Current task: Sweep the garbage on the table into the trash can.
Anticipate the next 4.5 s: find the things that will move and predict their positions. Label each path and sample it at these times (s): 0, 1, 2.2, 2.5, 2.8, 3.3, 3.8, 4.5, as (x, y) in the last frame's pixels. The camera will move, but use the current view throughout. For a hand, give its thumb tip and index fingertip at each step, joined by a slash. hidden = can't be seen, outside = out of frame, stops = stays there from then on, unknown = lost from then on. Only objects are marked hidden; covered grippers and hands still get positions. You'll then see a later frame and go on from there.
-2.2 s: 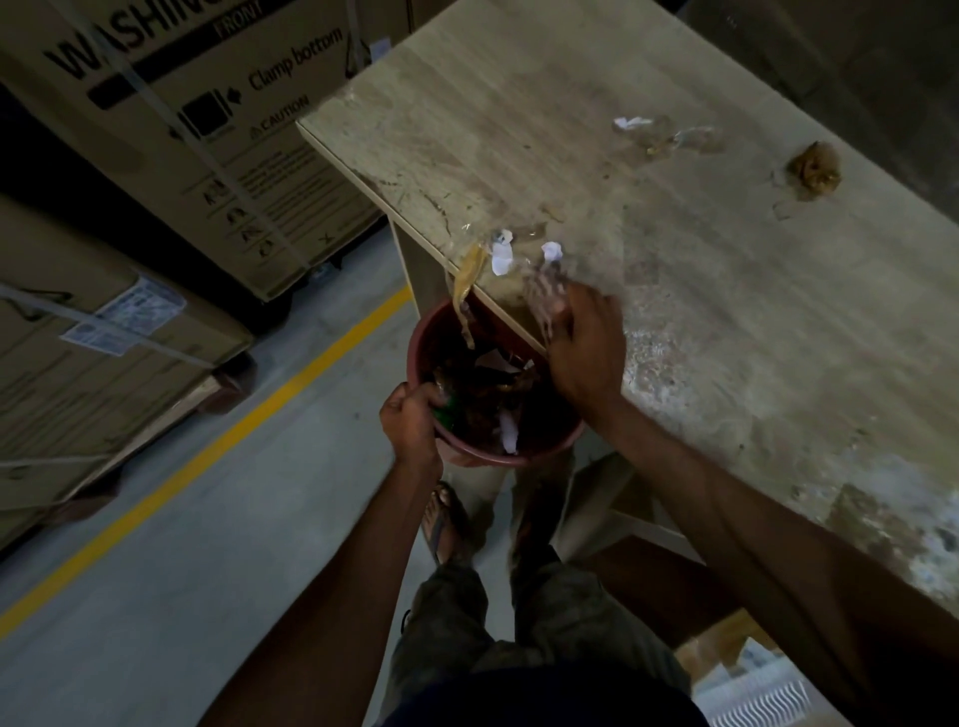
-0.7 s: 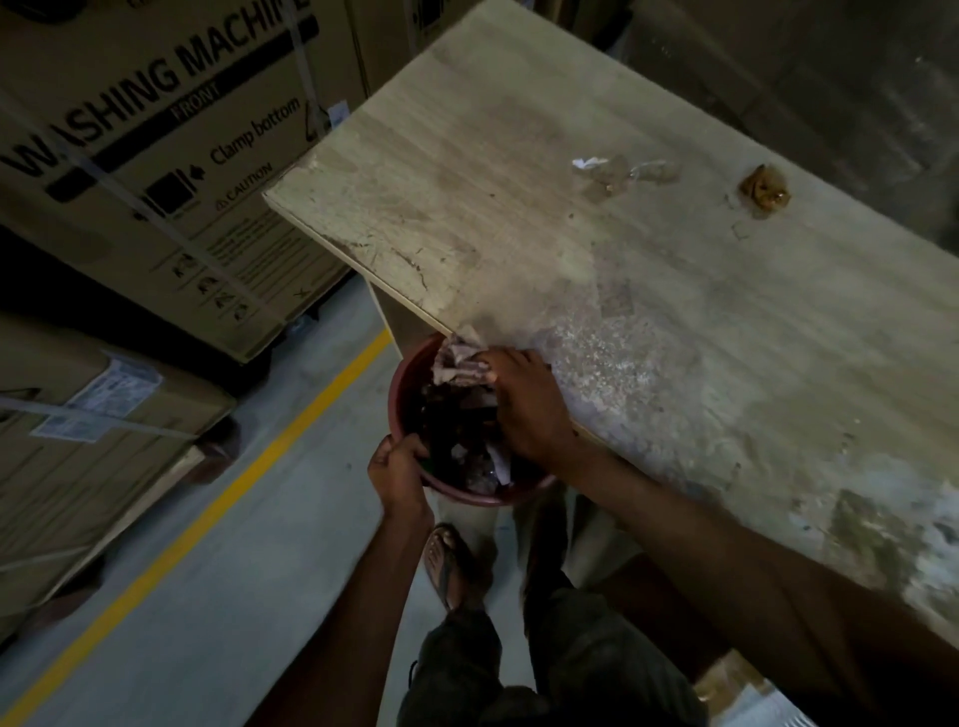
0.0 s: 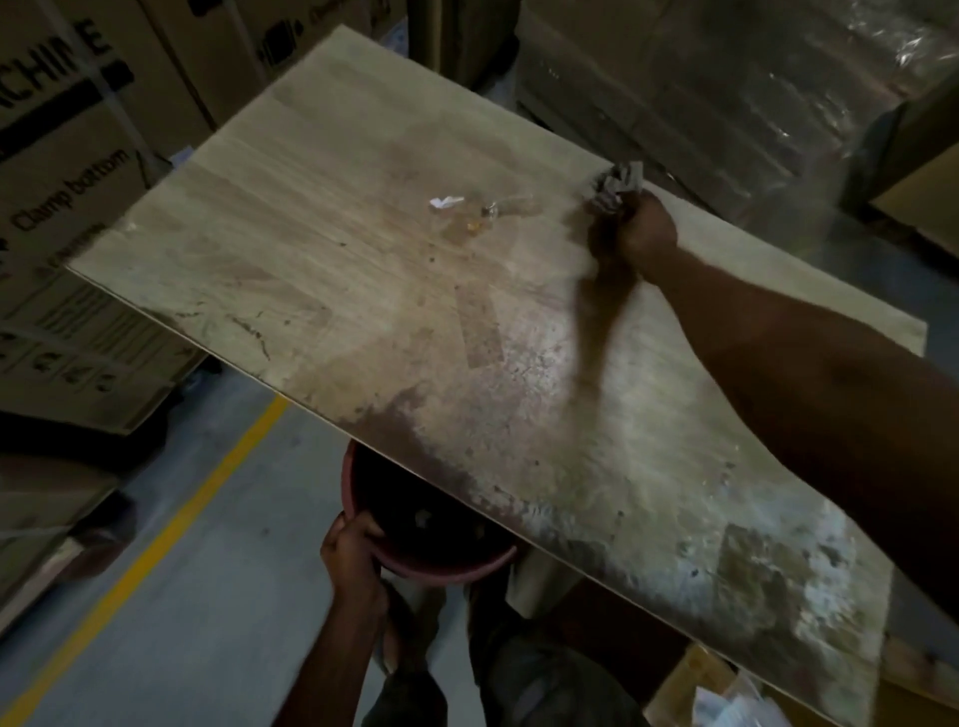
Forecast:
red plastic trash can: (433, 502) (436, 503) (417, 511) (398, 521) (388, 513) (369, 482) (355, 481) (355, 525)
checkered rag: (617, 187) (549, 249) (475, 384) (419, 450) (389, 438) (405, 185) (346, 341) (423, 384)
crumpled brown tape wad: hidden (582, 222) (452, 408) (420, 483) hidden hidden hidden (313, 491)
clear tape scrap with white paper: (477, 210) (477, 210) (477, 210) (477, 210) (477, 210) (411, 322) (350, 429) hidden
left hand: (384, 533)/(375, 527) (385, 526)/(377, 523) (360, 527)/(350, 534) (352, 535)/(336, 546) (333, 539)/(321, 544) (314, 510)/(302, 513) (305, 520)/(289, 522) (289, 574)/(274, 581)
right hand: (617, 218)/(614, 208) (569, 313)/(567, 272) (473, 430)/(465, 391) (425, 500)/(407, 455) (421, 465)/(408, 425) (415, 212)/(412, 189) (367, 390)/(358, 362) (459, 424)/(448, 386)

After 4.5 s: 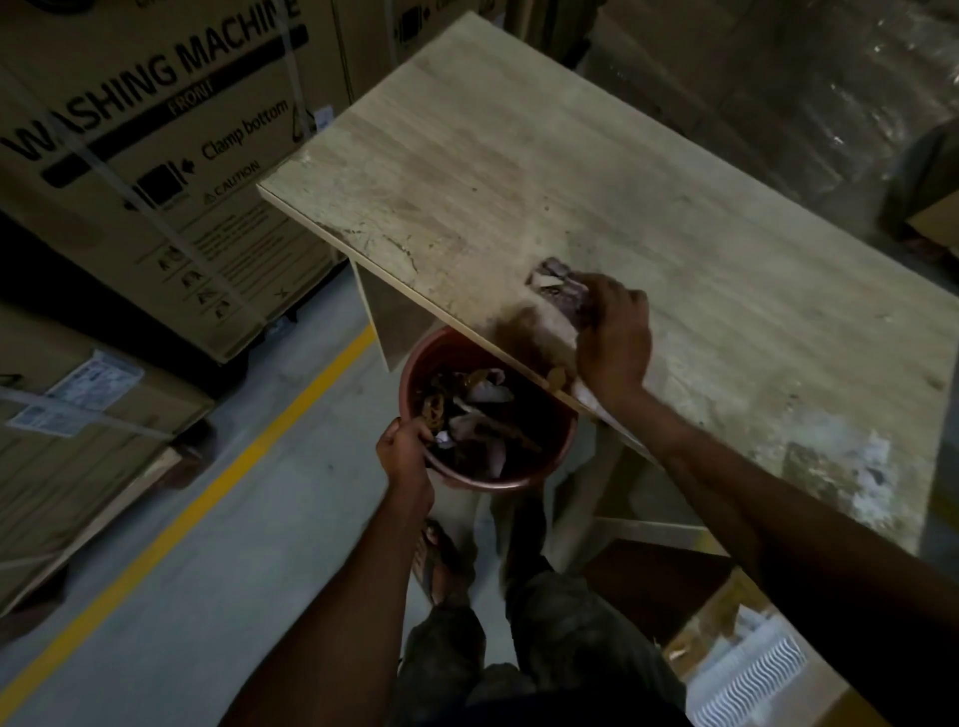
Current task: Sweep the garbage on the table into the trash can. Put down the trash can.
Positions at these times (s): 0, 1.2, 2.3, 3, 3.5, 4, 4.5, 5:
red plastic trash can: (487, 406) (458, 362) (688, 492) (718, 501) (682, 510) (568, 491) (413, 419) (418, 373)
checkered rag: (562, 289) (535, 220) (809, 407) (881, 312) (701, 416) (624, 431) (452, 436) (445, 398)
left hand: (430, 442)/(425, 440) (400, 406)/(399, 397) (608, 470)/(608, 462) (616, 473)/(629, 470) (596, 487)/(596, 478) (501, 474)/(501, 467) (383, 445)/(381, 441) (390, 393)/(394, 390)
right hand: (589, 323)/(583, 293) (524, 260)/(527, 234) (790, 454)/(817, 424) (849, 302)/(863, 290) (680, 453)/(682, 411) (620, 472)/(626, 440) (462, 421)/(459, 418) (451, 390)/(454, 389)

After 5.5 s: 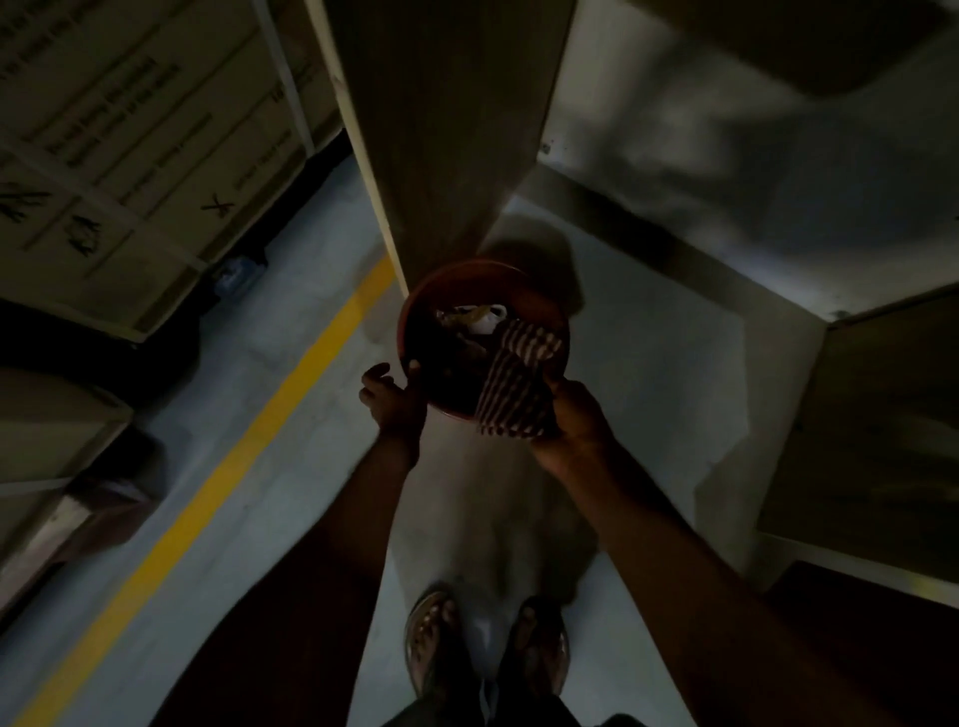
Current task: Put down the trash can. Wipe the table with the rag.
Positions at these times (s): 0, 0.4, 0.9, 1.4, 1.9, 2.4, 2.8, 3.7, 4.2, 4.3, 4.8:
checkered rag: (520, 381) (478, 394) hidden outside outside outside outside outside outside outside outside
left hand: (415, 362)/(396, 373) (407, 296)/(416, 282) unknown
right hand: (545, 383)/(531, 377) (505, 296)/(417, 367) unknown

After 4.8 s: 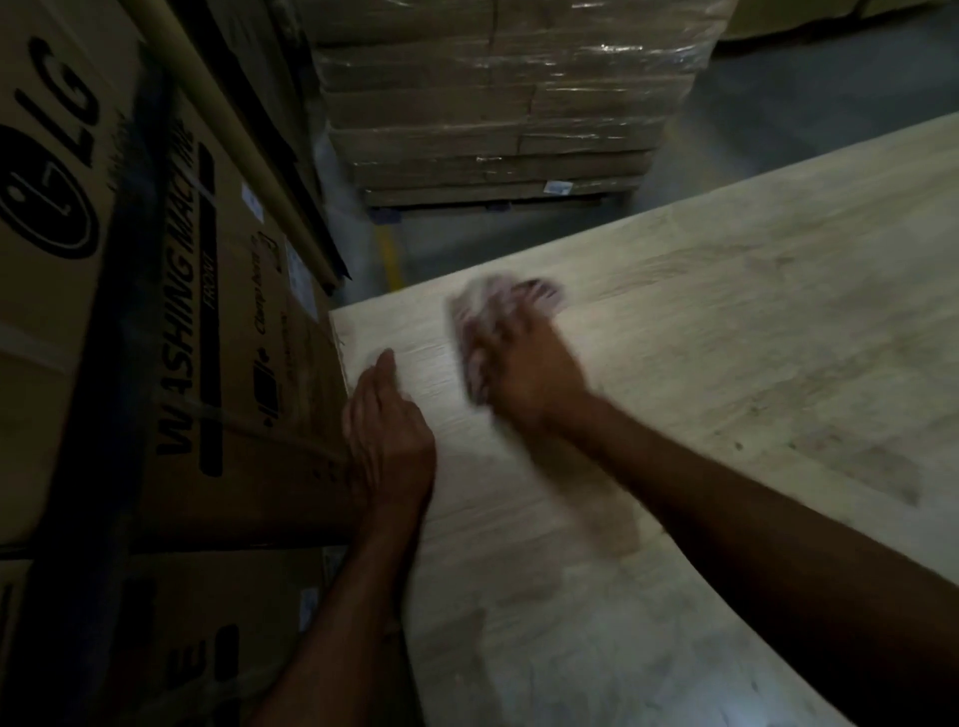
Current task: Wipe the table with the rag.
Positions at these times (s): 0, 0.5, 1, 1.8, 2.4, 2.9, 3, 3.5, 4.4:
checkered rag: (498, 322) (621, 347) (644, 407) (618, 500) (699, 542) outside (864, 677) (704, 608) (745, 404)
left hand: (396, 402)/(385, 358) (419, 405)/(416, 377) (476, 444)/(461, 402) (499, 483)/(487, 444) (529, 525)/(512, 480) (555, 557)/(521, 506) (582, 586)/(542, 533) (566, 587)/(556, 536) (569, 500)/(561, 470)
right hand: (479, 372)/(476, 319) (556, 406)/(556, 362) (597, 454)/(594, 400) (628, 555)/(599, 485) (676, 615)/(658, 531) outside outside/(809, 657) (731, 626)/(706, 545) (690, 447)/(689, 393)

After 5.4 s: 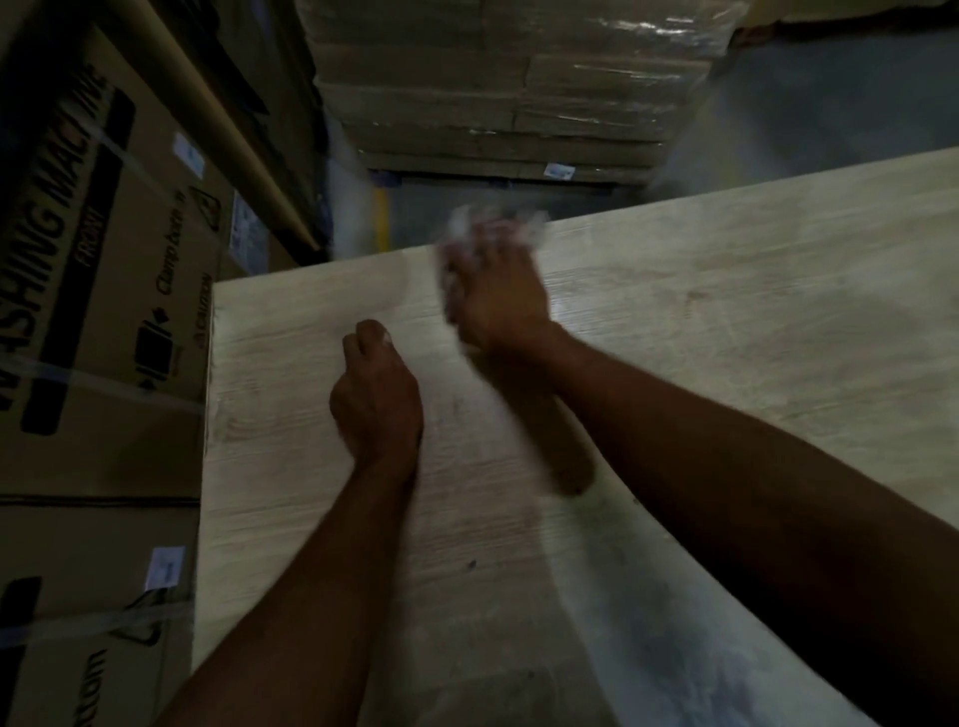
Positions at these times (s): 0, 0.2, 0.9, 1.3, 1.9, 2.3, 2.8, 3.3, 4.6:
checkered rag: (485, 250) (494, 267) (643, 245) (582, 321) (660, 373) (590, 461) (690, 515) (726, 570) (743, 656)
left hand: (379, 343)/(374, 340) (410, 330)/(417, 311) (469, 318)/(467, 293) (471, 314)/(471, 293) (505, 459)/(508, 429) (500, 470)/(511, 440) (479, 587)/(470, 532) (500, 633)/(514, 577) (636, 711)/(603, 640)
right hand: (449, 273)/(450, 231) (492, 282)/(487, 243) (577, 293)/(581, 250) (592, 333)/(593, 287) (617, 413)/(617, 365) (588, 502)/(579, 439) (619, 544)/(635, 479) (651, 615)/(664, 543) (743, 700)/(715, 628)

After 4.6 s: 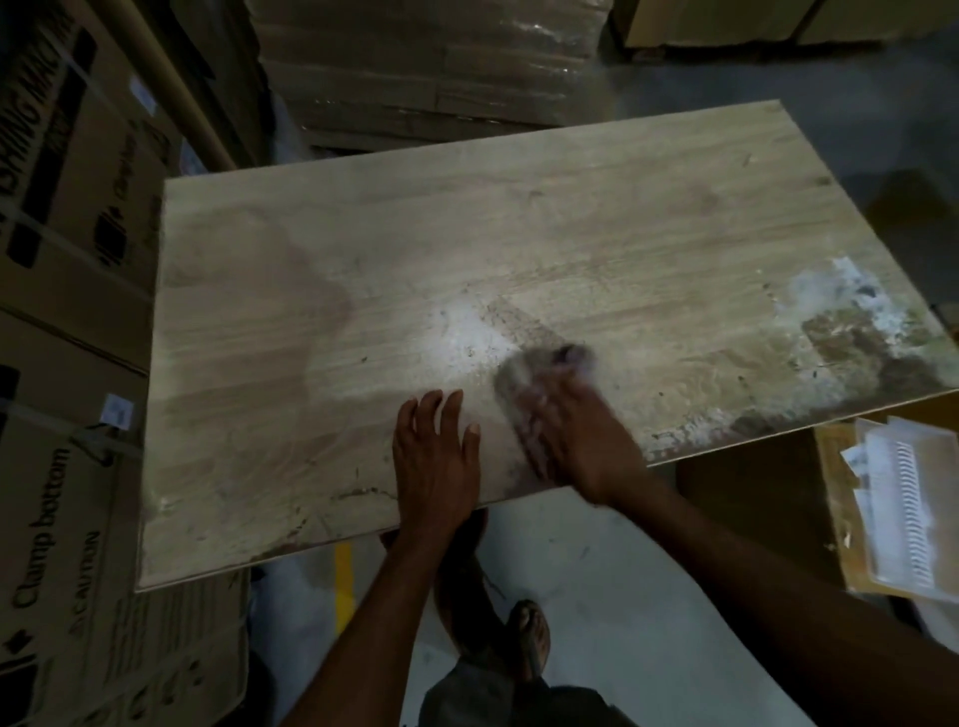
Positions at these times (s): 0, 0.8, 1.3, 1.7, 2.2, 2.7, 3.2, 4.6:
checkered rag: (541, 397) (540, 281) (496, 219) (505, 134) (592, 125) (576, 170) (557, 271) (583, 437)
left hand: (469, 431)/(454, 400) (455, 343)/(462, 326) (445, 255)/(451, 234) (449, 226)/(456, 213) (461, 222)/(469, 213) (470, 212)/(475, 208) (493, 310)/(500, 300) (538, 381)/(525, 386)
right hand: (539, 421)/(526, 385) (533, 302)/(527, 273) (506, 222)/(503, 193) (466, 156)/(460, 136) (555, 135)/(564, 114) (560, 192)/(564, 163) (557, 292)/(545, 270) (601, 482)/(577, 448)

